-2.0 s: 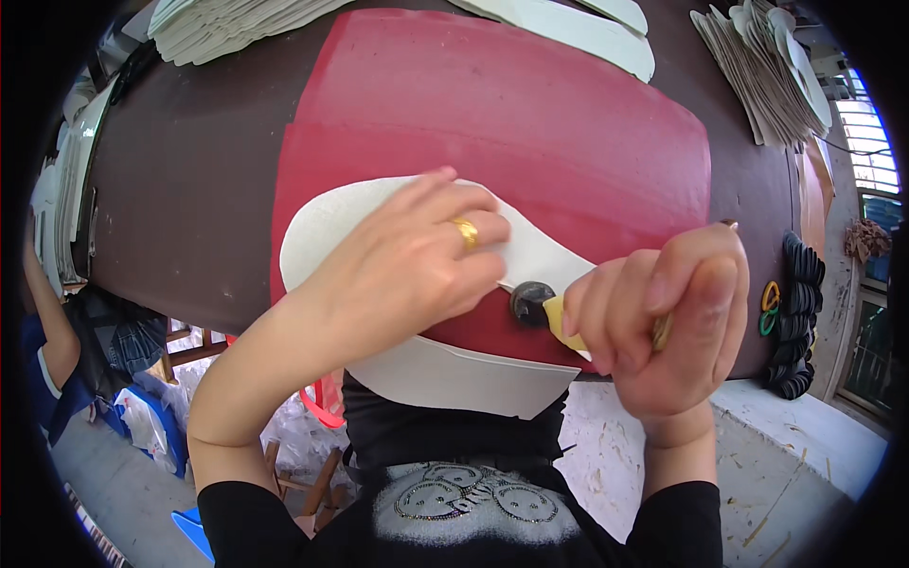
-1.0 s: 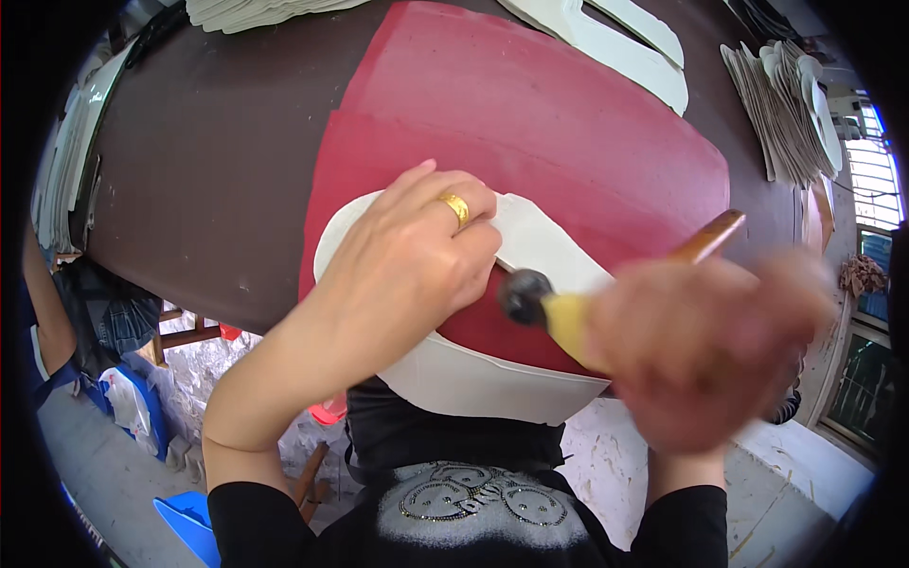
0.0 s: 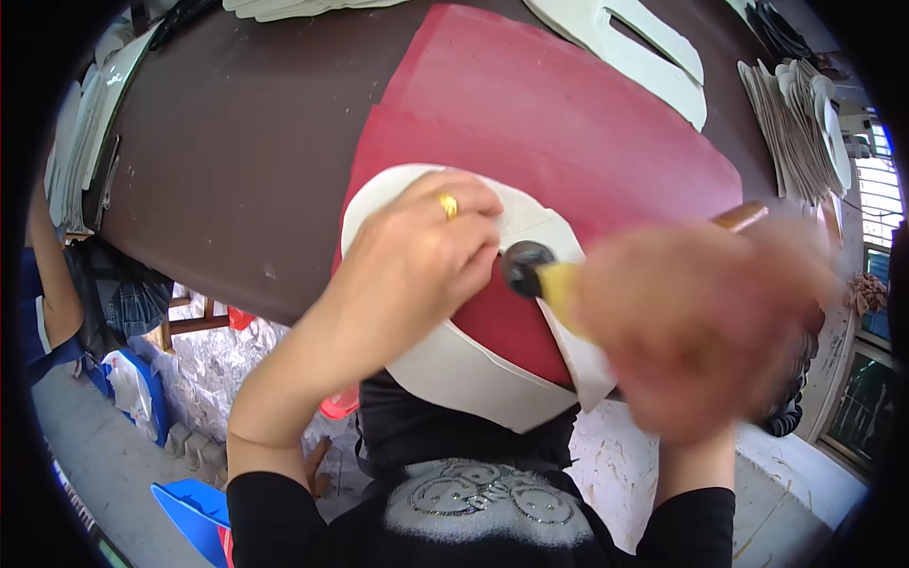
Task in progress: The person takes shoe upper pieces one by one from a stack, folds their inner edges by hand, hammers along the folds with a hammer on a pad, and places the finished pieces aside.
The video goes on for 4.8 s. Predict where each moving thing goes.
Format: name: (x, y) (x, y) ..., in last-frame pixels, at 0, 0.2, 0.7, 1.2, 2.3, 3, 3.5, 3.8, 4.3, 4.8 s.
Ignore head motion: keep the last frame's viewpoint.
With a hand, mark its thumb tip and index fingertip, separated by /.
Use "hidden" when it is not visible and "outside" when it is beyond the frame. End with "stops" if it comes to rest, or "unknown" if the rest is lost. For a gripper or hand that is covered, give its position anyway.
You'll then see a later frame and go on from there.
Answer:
hammer with yellow-wrapped head and wooden handle: (565, 290) (572, 293) (531, 245) (526, 220) (613, 333) (593, 328) (569, 328) (643, 326) (622, 308) (606, 338)
white U-shaped shoe upper piece: (391, 189) (389, 183) (393, 181) (430, 185) (547, 251) (555, 244) (545, 243) (538, 245) (535, 242) (573, 274)
left hand: (477, 249)/(476, 246) (475, 245)/(467, 244) (458, 250)/(450, 248) (441, 259)/(433, 258) (505, 300)/(504, 291) (493, 286)/(496, 279) (476, 285)/(485, 277) (476, 286)/(486, 273) (473, 298)/(490, 272) (498, 272)/(502, 264)
right hand: (731, 180)/(633, 208) (718, 167)/(619, 204) (666, 127)/(581, 167) (613, 137)/(571, 126) (755, 325)/(697, 351) (804, 318)/(723, 341) (711, 214)/(633, 242) (735, 277)/(676, 279) (748, 289)/(669, 288) (739, 318)/(662, 325)

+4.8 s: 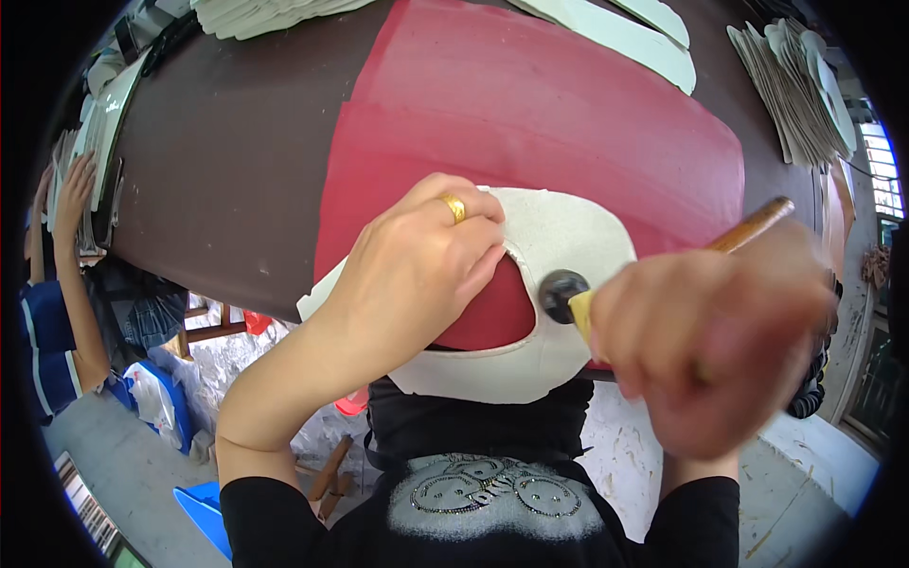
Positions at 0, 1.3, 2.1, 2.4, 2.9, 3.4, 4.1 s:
hammer with yellow-wrapped head and wooden handle: (582, 310) (329, 201) (399, 146) (366, 157) (251, 205) (288, 138) (659, 235)
white U-shaped shoe upper piece: (568, 244) (439, 176) (428, 151) (393, 166) (335, 195) (450, 203) (213, 102)
left hand: (485, 247)/(488, 238) (349, 270)/(340, 265) (384, 239)/(379, 230) (362, 252)/(354, 241) (326, 270)/(316, 258) (300, 273)/(291, 268) (186, 147)/(178, 149)
right hand: (754, 276)/(658, 292) (353, 116)/(372, 147) (492, 20)/(483, 87) (417, 58)/(424, 119) (262, 168)/(307, 217) (227, 231)/(231, 224) (781, 207)/(750, 215)

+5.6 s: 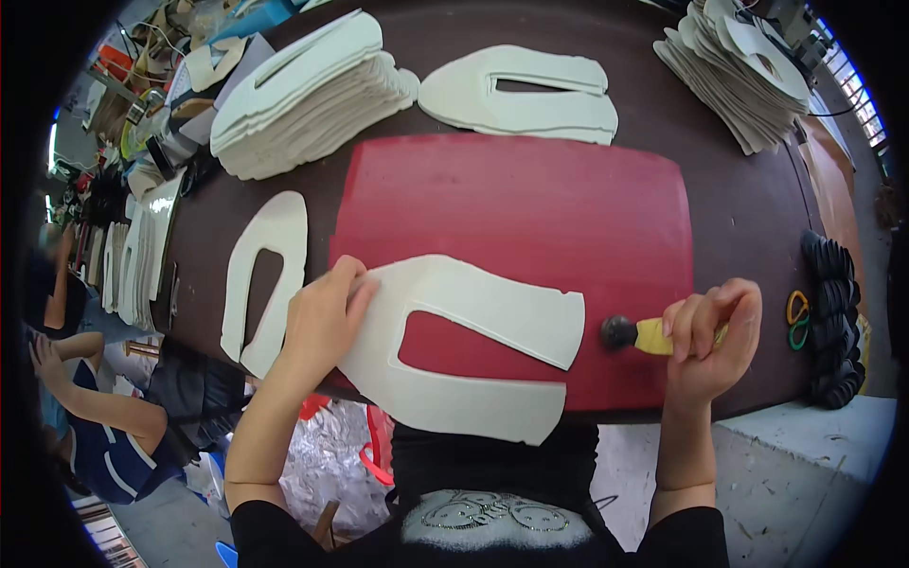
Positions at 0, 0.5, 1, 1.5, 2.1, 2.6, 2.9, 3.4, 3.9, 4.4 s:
hammer with yellow-wrapped head and wooden handle: (653, 335) (543, 386) (552, 405) (512, 380) (484, 372) (442, 358) (440, 361) (448, 308) (448, 371) (427, 367)
white U-shaped shoe upper piece: (386, 319) (385, 328) (384, 340) (372, 338) (371, 333) (362, 333) (362, 329) (384, 296) (426, 268) (461, 293)
left hand: (372, 278)/(362, 265) (518, 392)/(520, 375) (530, 376)/(526, 368) (493, 371)/(491, 360) (458, 349)/(454, 339) (434, 340)/(428, 332) (422, 333)/(416, 327) (429, 334)/(427, 326) (446, 334)/(444, 329) (426, 345)/(418, 342)
right hand: (759, 303)/(714, 296) (651, 377)/(604, 376) (610, 361)/(593, 401) (612, 340)/(587, 369) (532, 300)/(514, 339) (481, 292)/(468, 317) (469, 275)/(450, 282) (447, 301)/(480, 290) (503, 244)/(469, 268) (494, 303)/(469, 328)

